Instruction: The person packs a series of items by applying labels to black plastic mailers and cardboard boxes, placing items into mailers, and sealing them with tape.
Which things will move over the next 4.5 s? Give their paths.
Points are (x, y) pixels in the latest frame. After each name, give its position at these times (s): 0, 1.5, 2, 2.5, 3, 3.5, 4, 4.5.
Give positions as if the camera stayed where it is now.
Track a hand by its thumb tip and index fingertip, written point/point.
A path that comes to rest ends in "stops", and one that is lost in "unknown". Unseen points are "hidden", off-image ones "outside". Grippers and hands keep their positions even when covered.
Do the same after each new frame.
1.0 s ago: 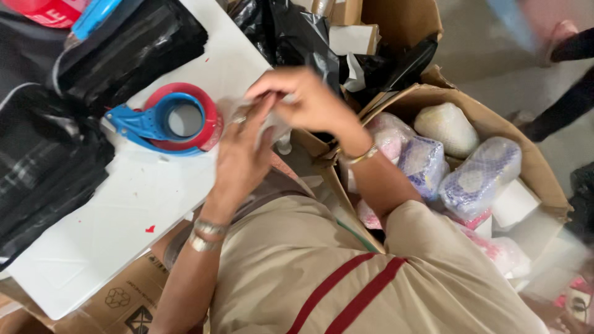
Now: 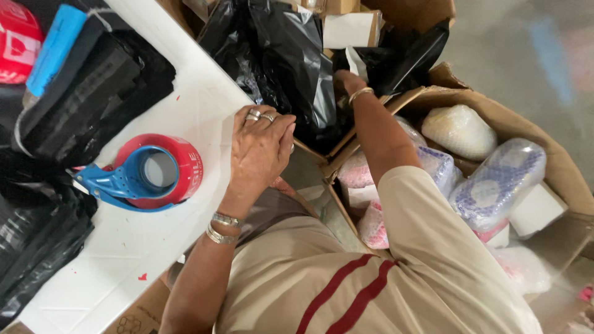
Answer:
black plastic mailer bag: (297, 65) (290, 73) (282, 60) (305, 60) (382, 34) (8, 230) outside outside
crumpled black plastic mailer bag: (237, 51) (237, 51) (240, 49) (266, 37) (247, 18) outside outside outside
left hand: (292, 126)/(293, 120) (293, 125)/(292, 117) (292, 126)/(291, 120) (292, 124)/(292, 114) (219, 100)/(193, 69) (42, 186)/(42, 168) outside (55, 266)/(28, 249)
right hand: (328, 74)/(330, 76) (261, 90)/(251, 54) (293, 85)/(305, 60) (318, 58)/(317, 45) outside/(354, 5) (153, 77)/(131, 94) (44, 169)/(27, 190) (44, 173)/(40, 186)

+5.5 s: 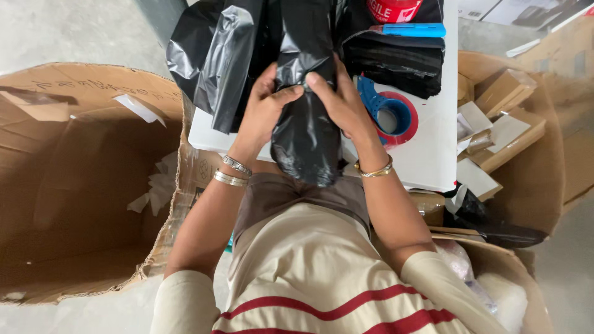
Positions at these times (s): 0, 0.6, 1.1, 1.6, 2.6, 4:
black plastic mailer bag: (306, 83) (410, 81) (484, 83) (473, 64) hidden hidden
crumpled black plastic mailer bag: (218, 60) (253, 67) (278, 34) (293, 13) outside (290, 11)
left hand: (301, 91)/(299, 76) (279, 66)/outside unknown
right hand: (315, 81)/(327, 60) (440, 77)/(423, 69) (539, 65)/(524, 46) (513, 30)/(497, 23) unknown

